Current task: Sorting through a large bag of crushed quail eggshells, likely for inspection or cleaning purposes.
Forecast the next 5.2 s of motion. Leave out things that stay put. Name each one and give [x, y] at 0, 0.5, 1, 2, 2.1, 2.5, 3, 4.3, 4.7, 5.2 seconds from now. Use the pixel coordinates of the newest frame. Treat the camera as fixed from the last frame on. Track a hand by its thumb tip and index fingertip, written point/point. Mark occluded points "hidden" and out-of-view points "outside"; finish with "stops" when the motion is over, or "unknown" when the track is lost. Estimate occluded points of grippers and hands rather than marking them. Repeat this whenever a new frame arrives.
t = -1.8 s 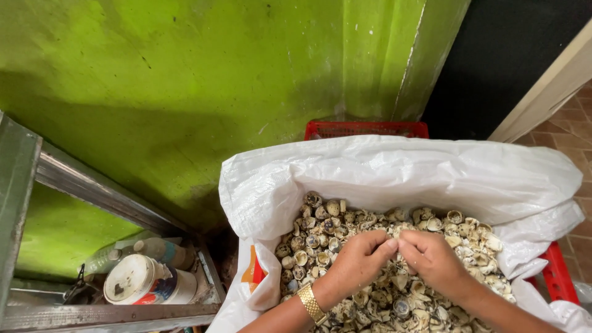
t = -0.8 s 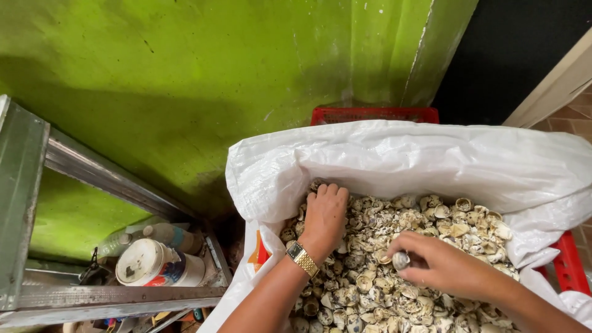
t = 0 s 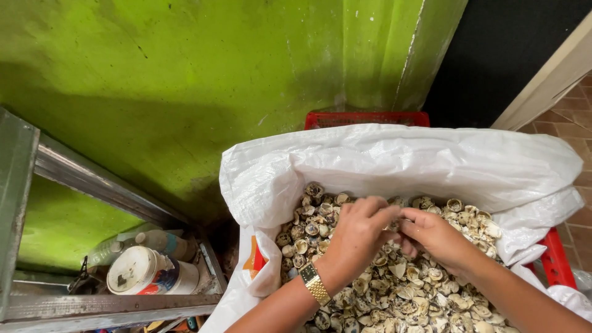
rounded gray-white quail eggshell: [394, 225] [397, 186] [400, 201] [386, 214] [391, 214] hidden hidden hidden hidden hidden
left hand: [397, 233]/[400, 213] [393, 193]/[393, 185] [406, 221]/[395, 204] [385, 203]/[377, 211] [386, 201]/[371, 213] [371, 202]/[372, 201] [371, 221]/[366, 220] [401, 222]/[391, 216] [407, 227]/[391, 202] [383, 206]/[378, 219]
right hand: [398, 226]/[384, 224] [403, 188]/[390, 183] [398, 196]/[398, 207] [393, 215]/[381, 202] [397, 223]/[383, 211] [395, 217]/[384, 211] [400, 232]/[387, 225] [389, 214]/[386, 211] [391, 214]/[389, 223] [388, 221]/[388, 197]

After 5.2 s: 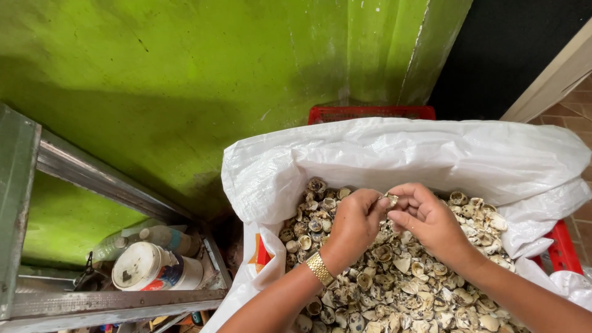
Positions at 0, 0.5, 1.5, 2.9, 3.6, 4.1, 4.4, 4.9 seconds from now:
beige speckled quail eggshell: [391, 199] [396, 208] [395, 211] [401, 212] [416, 202] [419, 205] [417, 201] [414, 194]
left hand: [389, 201]/[384, 214] [399, 209]/[402, 224] [390, 198]/[400, 222] [404, 219]/[404, 221] [373, 210]/[381, 192] [375, 195]/[380, 203] [369, 195]/[377, 201] [367, 197]/[380, 194]
right hand: [394, 216]/[394, 191] [400, 208]/[401, 215] [399, 211]/[395, 213] [404, 202]/[399, 212] [408, 202]/[404, 204] [418, 191]/[407, 207] [418, 197]/[405, 200] [413, 202]/[400, 197]

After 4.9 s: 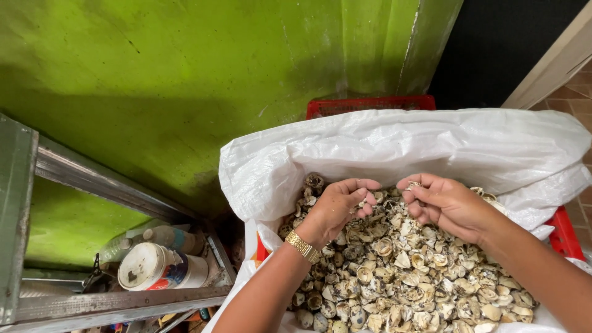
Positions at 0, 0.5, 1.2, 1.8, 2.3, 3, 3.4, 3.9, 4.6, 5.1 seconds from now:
beige speckled quail eggshell: [413, 186] [414, 186] [405, 196] [413, 202] [406, 197] hidden hidden hidden hidden hidden
cream broken quail eggshell: hidden hidden hidden hidden hidden hidden [399, 210] [393, 209] [395, 198] [395, 202]
left hand: [365, 190]/[378, 187] [371, 199]/[376, 183] [369, 190]/[375, 200] [378, 191]/[379, 204] [370, 196]/[381, 191] [363, 193]/[373, 193] [382, 215]/[381, 221] [404, 222]/[401, 191] [385, 199]/[389, 199] [391, 206]/[384, 220]
right hand: [412, 193]/[399, 189] [407, 196]/[396, 188] [408, 202]/[394, 199] [409, 193]/[399, 199] [409, 200]/[393, 198] [383, 255]/[369, 247] [406, 222]/[404, 222] [399, 209]/[398, 227] [404, 207]/[400, 210] [406, 206]/[398, 199]

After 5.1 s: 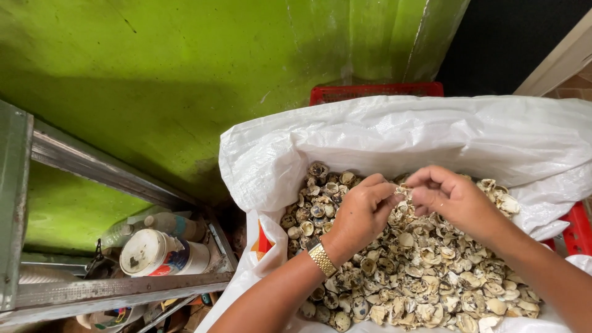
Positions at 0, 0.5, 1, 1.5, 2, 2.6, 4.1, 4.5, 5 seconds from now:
cream broken quail eggshell: [402, 193] [404, 211] [382, 176] hidden hidden hidden hidden hidden hidden
left hand: [398, 197]/[390, 212] [405, 199]/[399, 221] [384, 181]/[384, 198] [391, 192]/[376, 184] [421, 238]/[416, 187] [403, 201]/[409, 189] [383, 197]/[389, 206] [397, 190]/[388, 210] [413, 200]/[404, 220]
right hand: [414, 197]/[405, 190] [408, 198]/[415, 215] [403, 204]/[402, 219] [393, 219]/[388, 216] [405, 201]/[397, 198] [408, 200]/[406, 207] [403, 199]/[406, 219] [401, 207]/[392, 192] [414, 192]/[418, 208]

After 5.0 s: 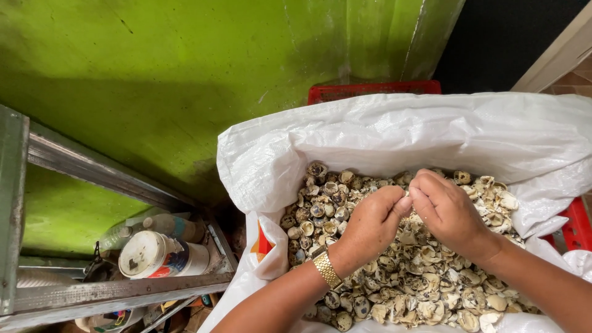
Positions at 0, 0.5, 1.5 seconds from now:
small speckled quail eggshell: [407, 193] [393, 189] hidden
left hand: [413, 197]/[404, 218] [394, 188]/[377, 205] [387, 192]/[392, 186]
right hand: [413, 190]/[418, 206] [413, 189]/[413, 201] [422, 184]/[410, 177]

